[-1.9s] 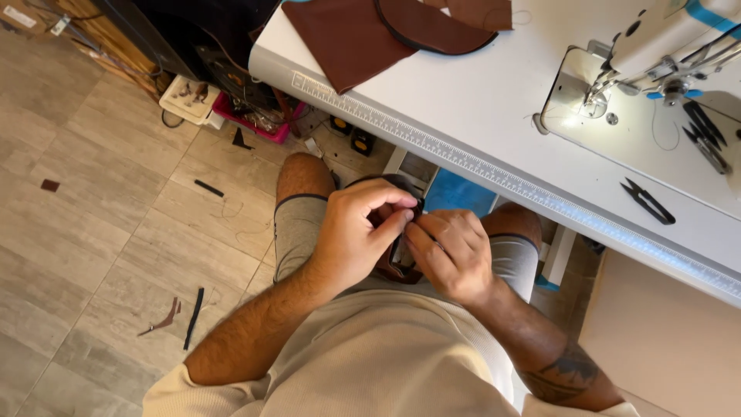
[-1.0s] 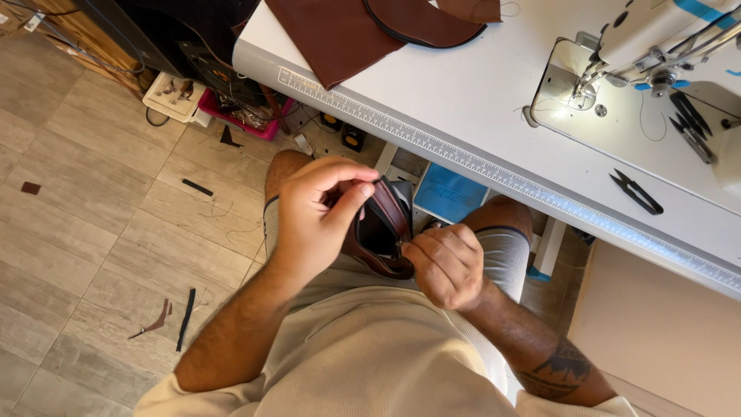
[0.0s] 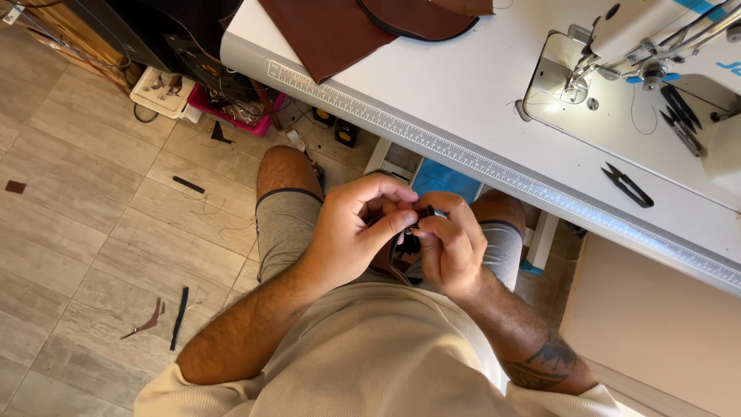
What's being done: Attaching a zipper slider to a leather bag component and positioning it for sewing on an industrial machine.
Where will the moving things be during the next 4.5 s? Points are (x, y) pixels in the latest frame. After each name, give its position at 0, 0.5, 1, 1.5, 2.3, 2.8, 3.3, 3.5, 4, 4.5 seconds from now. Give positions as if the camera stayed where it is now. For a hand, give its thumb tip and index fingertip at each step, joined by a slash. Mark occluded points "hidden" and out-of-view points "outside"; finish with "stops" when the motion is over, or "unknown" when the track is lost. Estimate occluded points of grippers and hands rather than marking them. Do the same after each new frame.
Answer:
black and brown leather panel with zipper tape: (408, 243) (401, 247) (410, 249) (415, 245) (422, 242) (450, 233) (432, 187) (421, 193) (425, 215) (468, 243)
brown and black leather panel: (376, 220) (375, 230) (379, 232) (388, 239) (406, 221) (435, 222) (437, 225) (438, 229) (435, 232) (425, 243)
small metal zipper slider: (411, 229) (419, 222) (424, 219) (426, 226) (437, 216) (477, 212) hidden hidden hidden (463, 238)
left hand: (413, 212)/(415, 195) (418, 228)/(418, 194) (419, 227)/(423, 199) (409, 207)/(405, 186) (437, 215)/(438, 210) (467, 217)/(467, 213) (467, 229)/(463, 222) (461, 238)/(456, 229) (452, 235)/(445, 232) (452, 250)/(446, 236)
right hand: (418, 227)/(423, 223) (425, 225)/(433, 221) (418, 226)/(438, 215) (421, 229)/(420, 212) (436, 227)/(441, 222) (470, 217)/(479, 208) (469, 230)/(469, 225) (467, 234)/(462, 237) (455, 236)/(452, 236) (463, 245)/(464, 242)

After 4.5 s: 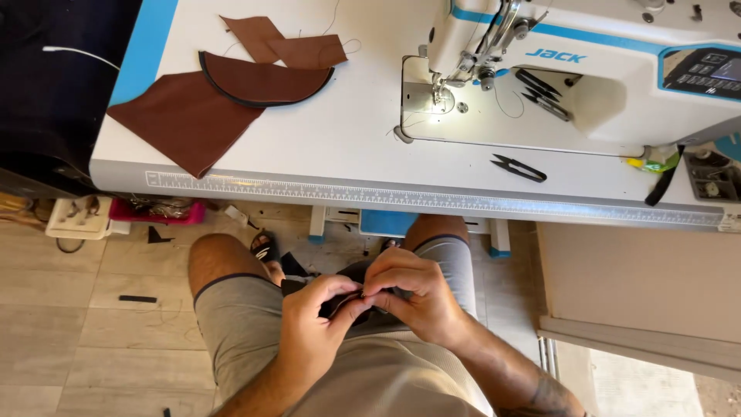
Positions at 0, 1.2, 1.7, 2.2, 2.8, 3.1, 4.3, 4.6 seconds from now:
black and brown leather panel with zipper tape: (368, 295) (357, 285) (342, 297) (353, 292) (359, 268) (358, 264) (387, 232) (363, 233)
brown and black leather panel: (338, 305) (323, 325) (311, 330) (317, 326) (328, 298) (326, 296) (356, 258) (354, 262)
small metal zipper slider: (362, 292) (357, 314) (350, 320) (351, 316) (363, 289) (358, 289) (386, 249) (383, 253)
left hand: (368, 300)/(356, 290) (354, 312)/(353, 311) (349, 318)/(342, 316) (346, 314)/(343, 314) (359, 283)/(355, 282) (357, 288)/(352, 285) (380, 249)/(378, 237) (380, 255)/(375, 237)
right hand: (364, 299)/(365, 295) (356, 324)/(362, 309) (376, 334)/(378, 303) (383, 335)/(383, 307) (389, 303)/(383, 269) (385, 302)/(382, 273) (387, 262)/(386, 243) (385, 255)/(386, 251)

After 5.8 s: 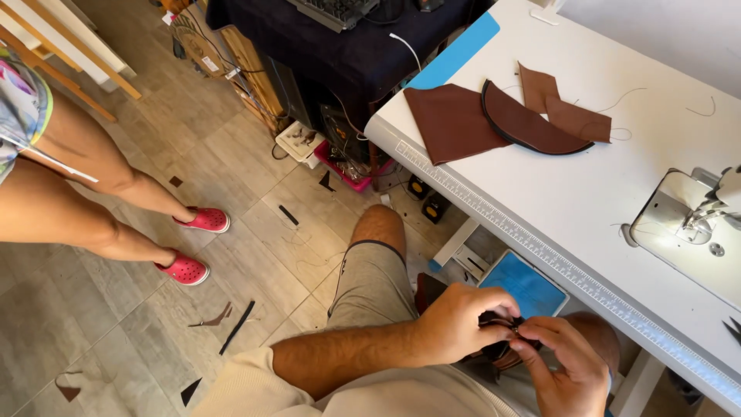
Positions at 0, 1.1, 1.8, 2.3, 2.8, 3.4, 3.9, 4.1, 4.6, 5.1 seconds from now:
black and brown leather panel with zipper tape: (505, 350) (506, 347) (548, 335) (574, 280) (545, 351) (547, 357) (542, 362) (541, 365) (541, 367) (538, 361)
brown and black leather panel: (491, 320) (493, 323) (507, 323) (540, 310) (530, 316) (530, 325) (529, 327) (527, 327) (525, 332) (526, 338)
small metal zipper slider: hidden hidden hidden hidden (564, 329) (564, 336) (565, 339) (560, 339) (556, 342) (555, 344)
left hand: (514, 334)/(517, 314) (516, 334)/(516, 323) (524, 328)/(533, 322) (555, 309)/(568, 306) (561, 337)/(570, 306) (557, 344)/(574, 312) (549, 343)/(569, 315) (551, 343)/(569, 317) (544, 347)/(557, 323) (534, 352)/(557, 326)
right hand: (512, 339)/(518, 332) (523, 343)/(524, 339) (561, 340)/(553, 334) (583, 322)/(572, 324) (563, 337)/(568, 337) (571, 338)/(573, 340) (565, 339)/(574, 346) (560, 340)/(569, 341) (552, 345)/(563, 343) (553, 343)/(552, 339)

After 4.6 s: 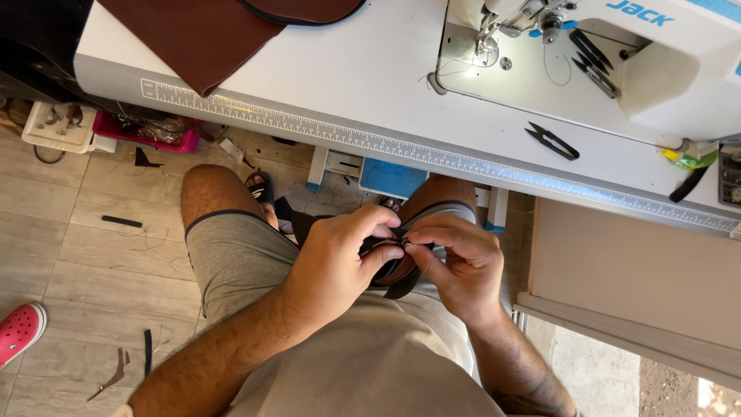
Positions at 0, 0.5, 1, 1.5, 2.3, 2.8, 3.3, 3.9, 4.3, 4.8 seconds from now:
black and brown leather panel with zipper tape: (399, 273) (393, 273) (392, 277) (409, 274) (359, 256) (383, 248) (390, 261) (393, 251) (388, 259) (370, 259)
brown and black leather panel: (375, 247) (380, 250) (375, 245) (374, 252) hidden hidden (449, 322) (163, 280) (148, 293) (195, 262)
small metal zipper slider: (404, 241) (404, 243) (403, 245) (403, 247) (427, 244) (440, 242) (443, 244) (446, 246) (444, 252) (413, 243)
right hand: (401, 246)/(410, 239) (400, 246)/(396, 244) (400, 253)/(399, 251) (406, 245)/(405, 241) (438, 250)/(438, 255) (443, 240)/(443, 245) (477, 256)/(469, 257) (453, 243)/(454, 242) (449, 255)/(447, 255) (416, 247)/(416, 249)

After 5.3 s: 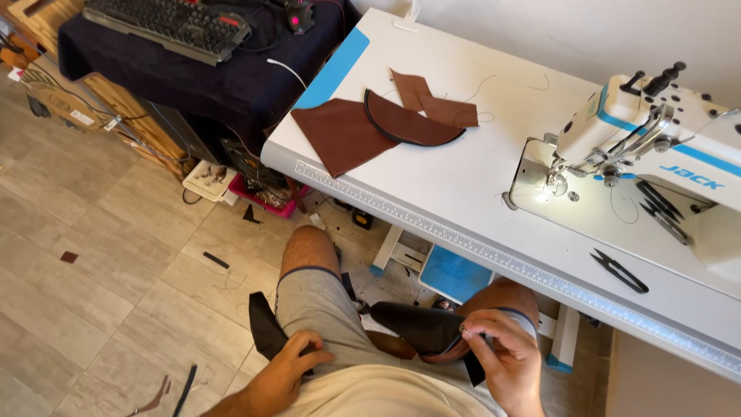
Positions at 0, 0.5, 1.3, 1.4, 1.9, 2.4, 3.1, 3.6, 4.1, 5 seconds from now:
black and brown leather panel with zipper tape: (423, 329) (423, 331) (443, 330) (451, 328) (462, 333) (460, 333) (459, 328) (455, 337) (453, 339) (447, 332)
brown and black leather panel: (267, 327) (264, 352) (407, 306) (425, 306) (433, 307) (434, 303) (431, 302) (430, 305) (427, 306) (421, 308)
small metal zipper slider: (462, 329) (463, 331) (470, 305) (473, 302) (480, 304) (475, 306) (462, 308) (458, 313) (457, 314) (450, 313)
left hand: (299, 367)/(333, 359) (282, 381)/(292, 352) (417, 296)/(428, 285) (439, 296)/(452, 286) (454, 313)/(459, 293) (457, 307)/(457, 290) (452, 310)/(454, 297) (448, 315)/(453, 301) (443, 317)/(450, 302) (442, 308)/(442, 297)
right hand: (466, 335)/(464, 332) (464, 335)/(464, 334) (468, 306)/(474, 300) (472, 306)/(480, 300) (478, 306)/(484, 304) (475, 305)/(480, 305) (464, 306)/(463, 306) (461, 310)/(459, 311) (460, 312)/(457, 313) (452, 307)/(451, 311)

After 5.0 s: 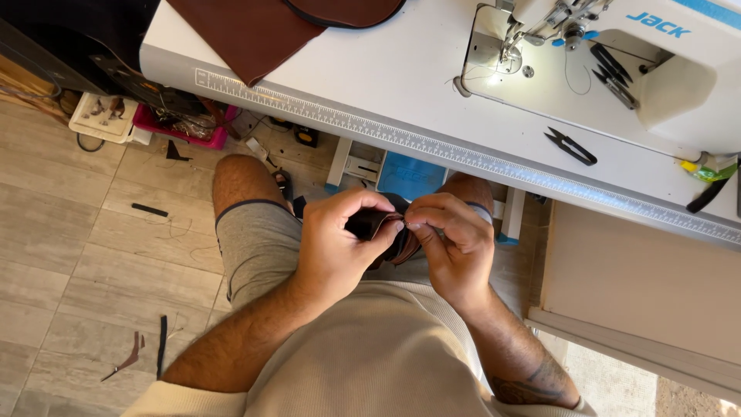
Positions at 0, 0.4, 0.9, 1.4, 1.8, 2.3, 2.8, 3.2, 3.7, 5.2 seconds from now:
black and brown leather panel with zipper tape: (405, 243) (396, 248) (392, 235) (397, 235) (403, 228) (400, 218) (390, 209) (332, 198) (341, 200) (307, 213)
brown and black leather panel: (373, 224) (372, 224) (369, 228) (369, 225) (372, 237) (364, 230) (360, 238) (356, 241) (350, 246) (286, 262)
small metal zipper slider: (406, 222) (404, 218) (398, 223) (400, 224) (394, 233) (401, 229) (390, 236) (379, 229) (372, 233) hidden
left hand: (396, 219)/(395, 208) (400, 226)/(390, 195) (392, 225)/(386, 210) (397, 226)/(386, 204) (395, 230)/(397, 222) (395, 238)/(391, 198) (395, 235)/(387, 206) (372, 221)/(374, 204) (373, 237)/(366, 210) (297, 253)/(291, 228)
right hand: (408, 216)/(407, 220) (405, 213)/(409, 213) (397, 221)/(399, 225) (403, 225)/(407, 232) (402, 233)/(401, 239) (401, 231)/(405, 234) (395, 238)/(395, 239) (387, 230)/(382, 234) (384, 233)/(377, 237) (303, 264)/(306, 264)

